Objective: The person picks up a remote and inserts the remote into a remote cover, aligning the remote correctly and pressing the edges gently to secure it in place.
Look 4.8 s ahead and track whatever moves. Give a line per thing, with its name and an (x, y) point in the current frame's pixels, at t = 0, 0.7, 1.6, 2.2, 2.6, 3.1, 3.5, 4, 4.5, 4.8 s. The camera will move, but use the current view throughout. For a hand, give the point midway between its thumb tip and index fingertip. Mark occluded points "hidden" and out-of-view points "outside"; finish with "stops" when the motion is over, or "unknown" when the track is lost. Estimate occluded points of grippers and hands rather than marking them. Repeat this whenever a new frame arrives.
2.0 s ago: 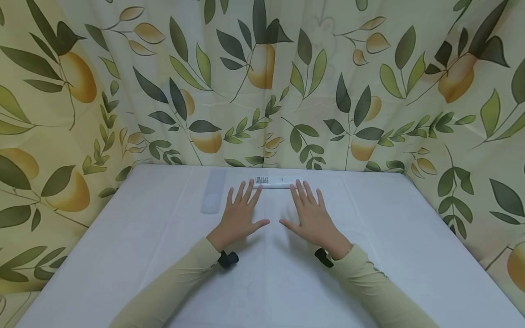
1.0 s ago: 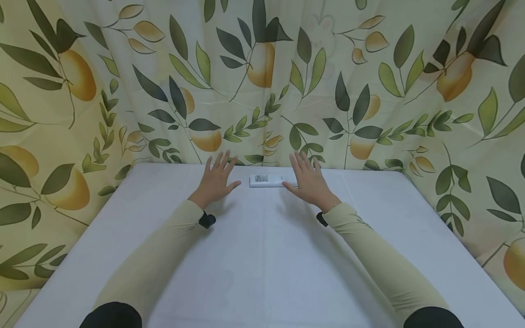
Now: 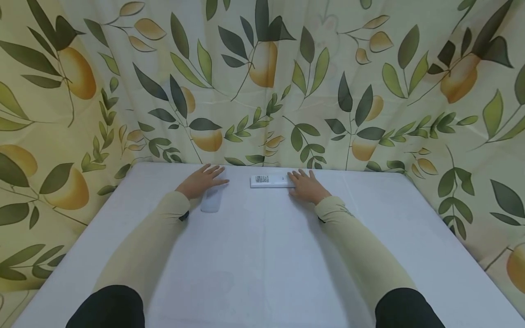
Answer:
white remote control: (274, 181) (275, 179) (290, 184) (290, 185) (293, 180) (296, 189) (291, 203) (284, 213) (283, 217) (283, 211)
translucent remote cover: (214, 190) (218, 194) (231, 200) (237, 202) (245, 206) (252, 216) stops
left hand: (227, 181) (225, 189) (236, 202) (240, 200) (249, 202) (257, 210) (257, 214) (259, 214) (263, 211) (264, 211)
right hand: (299, 182) (303, 185) (316, 187) (309, 187) (313, 183) (318, 192) (312, 204) (304, 211) (303, 214) (305, 209)

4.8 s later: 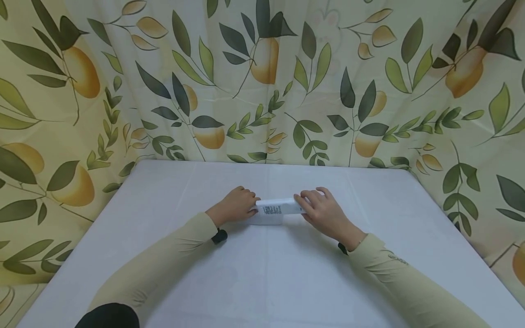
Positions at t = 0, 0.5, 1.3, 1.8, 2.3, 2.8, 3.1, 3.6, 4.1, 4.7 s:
white remote control: (285, 208) (283, 215) (284, 212) (288, 208) (287, 210) (285, 206) (285, 207) (286, 207) (285, 208) (296, 186)
translucent remote cover: (255, 215) (255, 215) (255, 208) (253, 201) (253, 199) (253, 200) (254, 199) (253, 199) (254, 198) (266, 162)
left hand: (266, 208) (264, 206) (271, 200) (274, 203) (274, 200) (275, 199) (279, 200) (278, 198) (278, 193) (270, 182)
right hand: (307, 206) (305, 210) (305, 212) (308, 210) (304, 218) (304, 211) (304, 212) (304, 212) (305, 212) (312, 197)

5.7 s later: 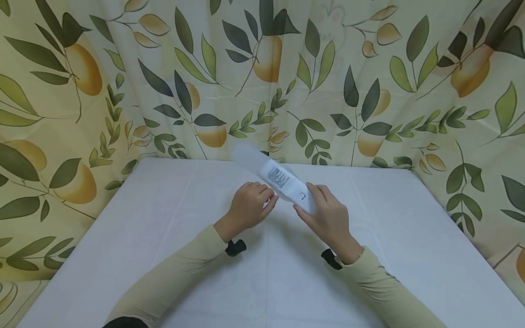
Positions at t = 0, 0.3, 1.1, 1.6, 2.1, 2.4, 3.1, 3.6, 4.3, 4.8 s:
white remote control: (293, 188) (291, 198) (288, 203) (288, 203) (296, 186) (295, 181) (289, 181) (289, 196) (286, 193) (292, 179)
translucent remote cover: (261, 168) (259, 182) (253, 191) (253, 191) (264, 164) (266, 155) (260, 158) (261, 182) (260, 177) (265, 157)
left hand: (283, 195) (285, 180) (282, 182) (288, 187) (278, 178) (284, 184) (282, 188) (285, 179) (286, 177) (287, 186)
right hand: (309, 196) (310, 201) (306, 208) (306, 208) (313, 195) (309, 191) (307, 191) (309, 201) (306, 199) (311, 190)

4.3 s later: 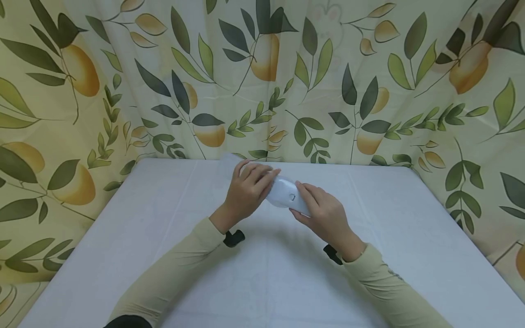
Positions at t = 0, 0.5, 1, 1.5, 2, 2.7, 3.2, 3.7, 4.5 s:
white remote control: (285, 192) (290, 178) (287, 179) (288, 187) (289, 189) (289, 196) (292, 180) (287, 175) (287, 182)
translucent remote cover: (258, 177) (263, 156) (260, 161) (261, 174) (262, 178) (266, 189) (272, 166) (270, 157) (268, 168)
left hand: (284, 177) (286, 186) (284, 189) (281, 178) (278, 178) (285, 188) (275, 175) (277, 176) (280, 188)
right hand: (304, 198) (309, 189) (307, 188) (309, 196) (314, 193) (318, 195) (319, 195) (309, 192) (314, 195)

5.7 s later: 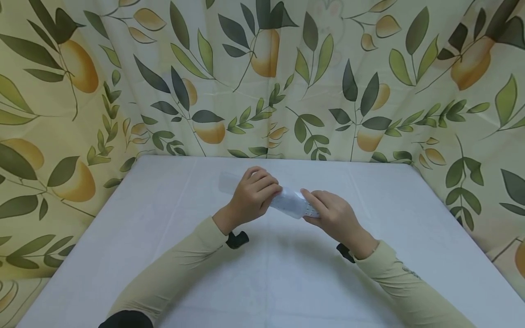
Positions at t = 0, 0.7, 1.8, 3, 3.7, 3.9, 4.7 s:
white remote control: (287, 200) (287, 201) (287, 191) (282, 171) (282, 191) (281, 191) (281, 185)
translucent remote cover: (263, 192) (266, 196) (269, 186) (266, 161) (265, 188) (265, 188) (266, 179)
left hand: (289, 190) (284, 194) (278, 185) (292, 186) (291, 180) (292, 181) (293, 172)
right hand: (312, 204) (313, 199) (315, 195) (310, 183) (313, 197) (311, 199) (308, 193)

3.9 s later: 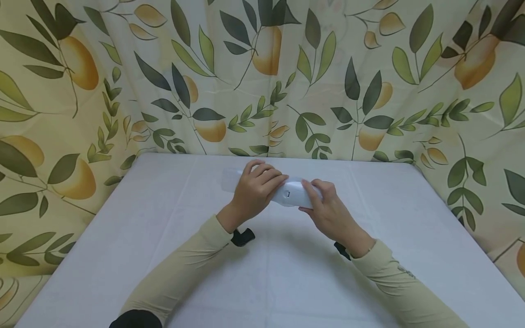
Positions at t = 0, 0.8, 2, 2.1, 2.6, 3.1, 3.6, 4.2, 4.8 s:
white remote control: (282, 190) (282, 184) (282, 164) (283, 164) (284, 174) (282, 186) (281, 185) (282, 176) (279, 166)
translucent remote cover: (266, 187) (267, 178) (272, 156) (273, 156) (276, 170) (278, 185) (281, 185) (284, 178) (281, 168)
left hand: (294, 180) (295, 171) (292, 181) (292, 182) (282, 169) (287, 183) (285, 182) (280, 172) (287, 184)
right hand: (312, 199) (310, 192) (310, 179) (310, 179) (312, 187) (322, 185) (318, 196) (321, 195) (315, 195)

